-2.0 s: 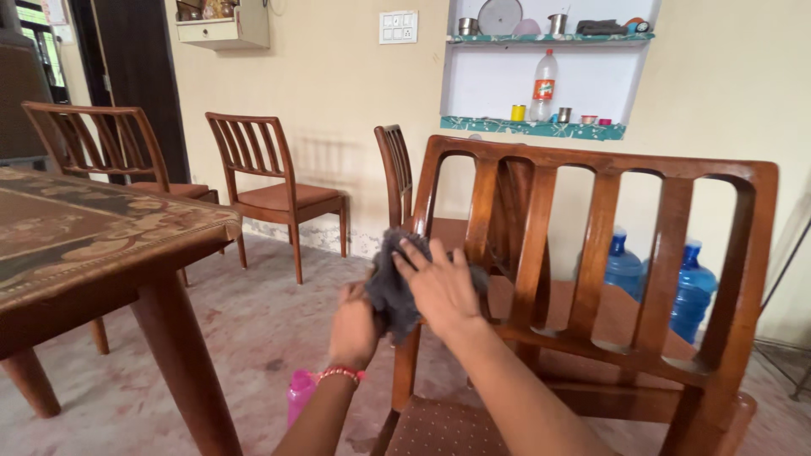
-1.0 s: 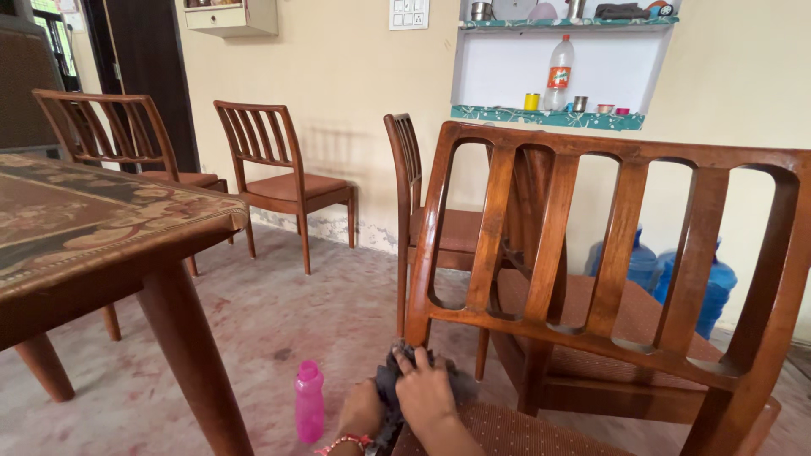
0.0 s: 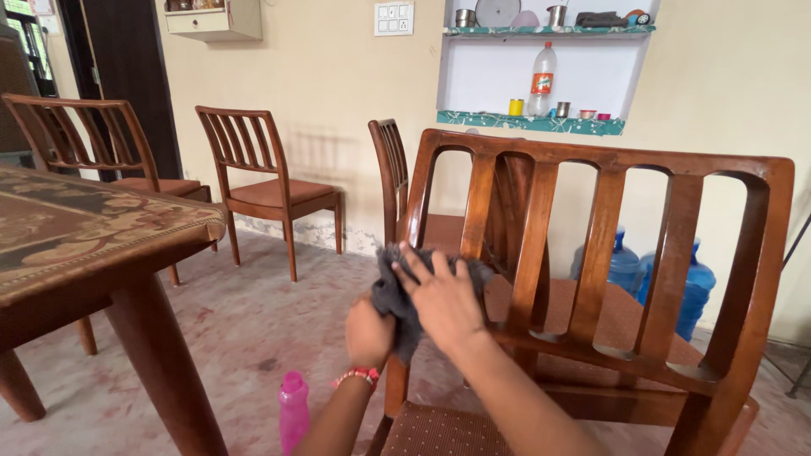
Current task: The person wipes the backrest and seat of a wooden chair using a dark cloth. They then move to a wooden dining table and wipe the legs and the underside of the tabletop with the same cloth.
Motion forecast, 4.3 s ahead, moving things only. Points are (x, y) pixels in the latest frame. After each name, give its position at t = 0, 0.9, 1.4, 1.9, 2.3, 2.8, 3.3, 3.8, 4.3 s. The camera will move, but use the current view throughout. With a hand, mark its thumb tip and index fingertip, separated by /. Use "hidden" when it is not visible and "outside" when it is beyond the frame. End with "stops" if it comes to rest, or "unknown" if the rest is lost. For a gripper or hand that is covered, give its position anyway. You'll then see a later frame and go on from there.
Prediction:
dark grey cloth: (405, 291) (501, 209) (497, 275) (502, 306) (589, 200) (604, 236) (582, 333) (647, 229) (600, 167)
left hand: (385, 313)/(385, 295) (467, 224)/(471, 183) (465, 284)/(467, 242) (483, 321)/(490, 284) (555, 209)/(572, 171) (572, 262)/(592, 217) (558, 355)/(570, 317) (604, 251)/(630, 208) (569, 176)/(582, 146)
right hand: (430, 293)/(400, 266) (549, 223)/(540, 218) (528, 291)/(517, 278) (549, 332)/(549, 329) (639, 211)/(618, 196) (662, 264)/(631, 238) (632, 366)/(605, 333) (706, 244)/(678, 221) (653, 180)/(630, 165)

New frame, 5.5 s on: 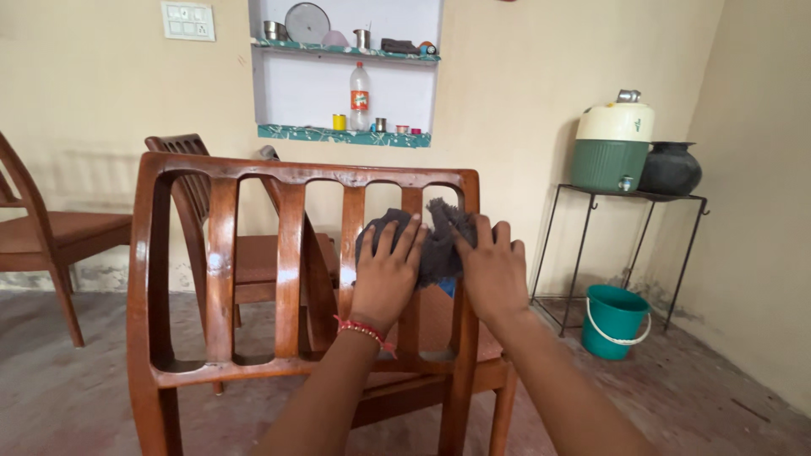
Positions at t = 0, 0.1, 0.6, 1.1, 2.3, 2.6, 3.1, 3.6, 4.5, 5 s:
dark grey cloth: (431, 250) (433, 256) (437, 329) (430, 389) outside outside outside outside outside outside
left hand: (411, 260)/(420, 224) (410, 273)/(421, 235) (426, 375)/(427, 314) (406, 410)/(416, 385) outside outside outside/(206, 440) (181, 445)/(197, 423) outside outside
right hand: (474, 261)/(454, 228) (474, 273)/(455, 242) (475, 355)/(459, 321) (467, 413)/(465, 401) outside/(385, 442) outside/(342, 420) outside/(308, 419) outside/(340, 447) outside outside

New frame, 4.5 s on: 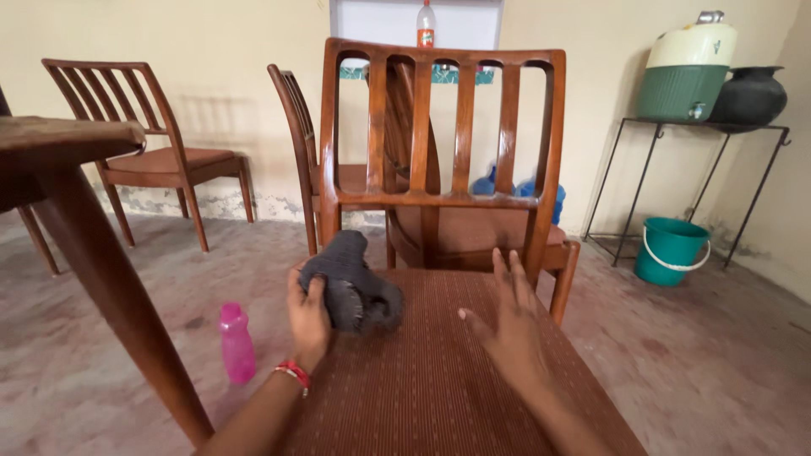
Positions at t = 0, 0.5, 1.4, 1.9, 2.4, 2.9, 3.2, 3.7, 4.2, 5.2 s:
dark grey cloth: (351, 286) (318, 339) (297, 369) (315, 382) (425, 389) (519, 403) (476, 393) (471, 400) (560, 419) (586, 434)
wooden chair with dotted seat: (433, 269) (433, 269) (433, 269) (443, 289) (493, 301) (522, 320) (534, 339) (521, 325) (551, 303) (579, 304)
left hand: (320, 275)/(318, 262) (278, 342)/(279, 325) (245, 399)/(260, 377) (263, 412)/(282, 400) (383, 415)/(377, 380) (485, 429)/(480, 380) (433, 395)/(430, 363) (425, 400)/(432, 377) (508, 414)/(511, 388) (557, 407)/(560, 374)
right hand: (459, 312)/(500, 248) (483, 398)/(523, 324) outside/(594, 406) outside/(621, 404) (567, 451)/(589, 392) outside/(585, 404) outside/(565, 412) outside/(567, 402) outside/(684, 381) outside/(670, 405)

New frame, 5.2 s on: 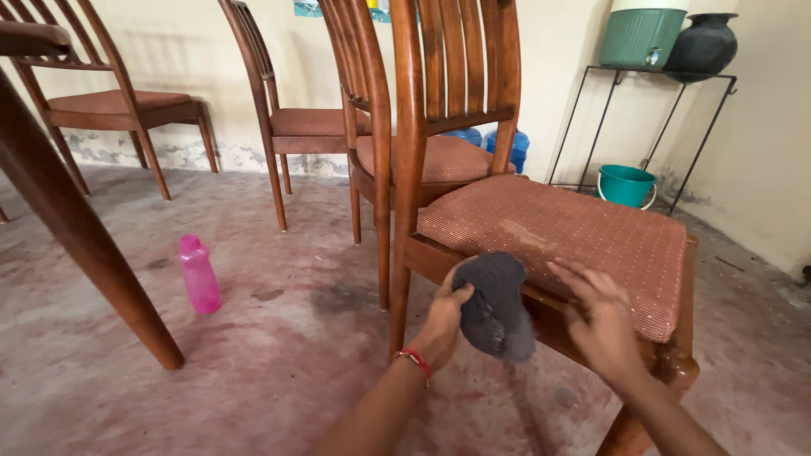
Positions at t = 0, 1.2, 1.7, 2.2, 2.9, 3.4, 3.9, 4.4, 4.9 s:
dark grey cloth: (495, 304) (312, 297) (335, 250) (334, 257) (417, 244) (554, 268) (482, 247) (588, 263) (552, 221)
left hand: (472, 284)/(477, 260) (304, 263)/(309, 226) (311, 235)/(324, 230) (324, 221)/(342, 220) (346, 211)/(376, 222) (418, 210)/(427, 205) (455, 208)/(456, 197) (477, 195)/(473, 187) (486, 176)/(474, 174)
right hand: (572, 310)/(553, 261) (310, 252)/(314, 246) (350, 221)/(355, 202) (357, 233)/(360, 216) (429, 245)/(449, 219) (517, 234)/(557, 221) (450, 232)/(463, 214) (565, 248)/(570, 241) (516, 205)/(542, 198)

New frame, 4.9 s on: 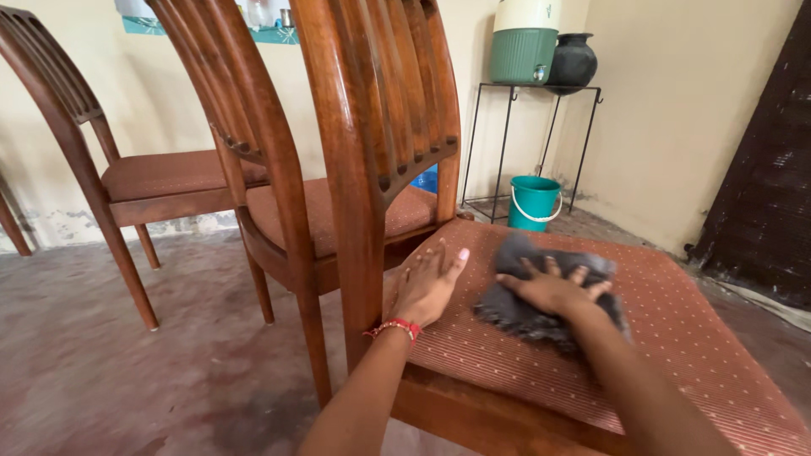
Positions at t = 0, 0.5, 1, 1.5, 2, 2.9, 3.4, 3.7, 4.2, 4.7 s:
dark grey cloth: (547, 294) (489, 257) (605, 268) (604, 266) (506, 259) (673, 329) (680, 394) (556, 403) outside outside
left hand: (464, 255)/(436, 242) (470, 242)/(439, 232) (462, 249)/(433, 235) (461, 248)/(432, 236) (455, 244)/(432, 236) (433, 282)/(419, 263) (434, 311)/(417, 286) (430, 332)/(419, 303) (348, 378)/(333, 348) (206, 431)/(223, 409)
right hand: (500, 280)/(521, 260) (452, 253)/(456, 240) (574, 251)/(589, 242) (572, 245)/(607, 242) (474, 257)/(475, 237) (665, 309)/(682, 297) (632, 367)/(628, 323) (515, 390)/(509, 341) (435, 394)/(401, 417) (229, 445)/(206, 446)

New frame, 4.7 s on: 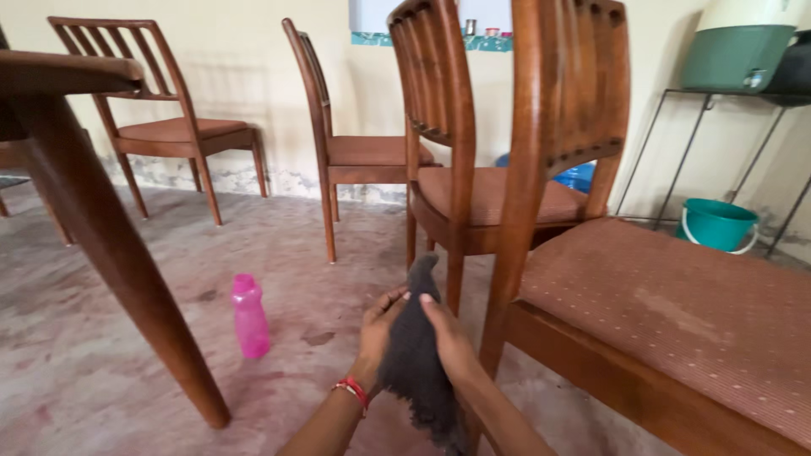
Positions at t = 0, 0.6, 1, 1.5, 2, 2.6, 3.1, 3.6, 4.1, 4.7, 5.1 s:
dark grey cloth: (418, 352) (311, 303) (237, 283) (184, 267) (119, 250) (136, 237) (158, 271) (153, 285) (127, 244) (163, 301) (162, 310)
left hand: (405, 295)/(413, 289) (287, 287)/(313, 272) (212, 266)/(234, 246) (162, 253)/(170, 231) (118, 218)/(69, 200) (171, 214)/(84, 201) (188, 252)/(103, 241) (170, 259)/(86, 234) (159, 214)/(58, 191) (171, 280)/(165, 264) (171, 288)/(176, 266)
right hand: (428, 294)/(407, 300) (281, 285)/(287, 271) (296, 268)/(302, 266) (285, 282)/(299, 273) (265, 275)/(274, 262) (234, 246)/(240, 235) (232, 245)/(236, 240) (213, 234)/(220, 231) (212, 236)/(219, 233) (216, 253)/(216, 252) (218, 263)/(218, 266)

